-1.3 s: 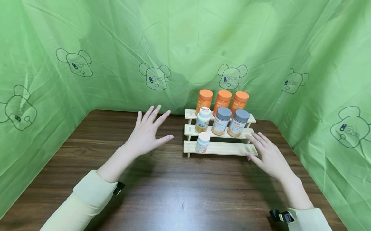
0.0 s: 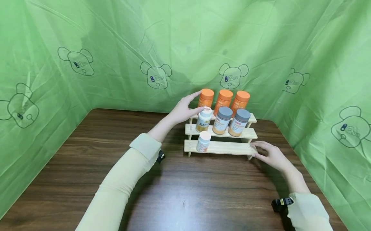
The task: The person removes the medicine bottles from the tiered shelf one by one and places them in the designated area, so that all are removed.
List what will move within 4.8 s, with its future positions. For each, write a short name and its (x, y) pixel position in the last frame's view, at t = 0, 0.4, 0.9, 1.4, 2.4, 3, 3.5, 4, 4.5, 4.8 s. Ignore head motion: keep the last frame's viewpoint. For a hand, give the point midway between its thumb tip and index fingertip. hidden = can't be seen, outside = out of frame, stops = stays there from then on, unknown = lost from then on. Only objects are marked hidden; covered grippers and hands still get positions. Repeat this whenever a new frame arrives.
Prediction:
orange medicine bottle: (206, 100) (206, 100) (206, 100) (202, 100) (187, 101) (174, 106) (166, 110) (163, 114) stops
left hand: (202, 98) (204, 93) (205, 93) (202, 92) (185, 92) (171, 98) (163, 103) (159, 107) stops

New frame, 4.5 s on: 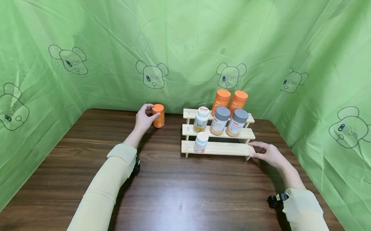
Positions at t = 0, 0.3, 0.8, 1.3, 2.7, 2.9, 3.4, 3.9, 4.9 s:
left hand: (155, 109) (155, 109) (156, 104) (164, 99) (203, 82) (208, 82) (219, 85) (226, 89) (224, 94)

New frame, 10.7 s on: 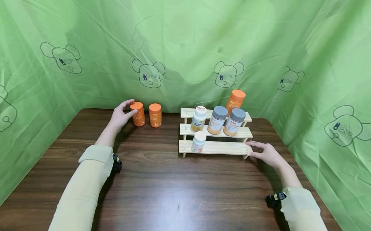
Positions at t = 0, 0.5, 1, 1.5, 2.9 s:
left hand: (133, 104) (135, 100) (143, 96) (156, 94) (207, 87)

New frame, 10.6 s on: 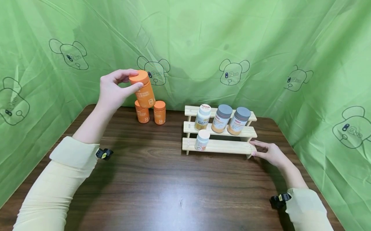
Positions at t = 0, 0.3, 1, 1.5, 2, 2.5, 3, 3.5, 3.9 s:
orange medicine bottle: (143, 89) (131, 93) (123, 100) (124, 106) (125, 110) stops
left hand: (138, 77) (126, 82) (119, 91) (120, 97) (122, 102) (123, 102) (121, 101) (121, 98) (130, 97)

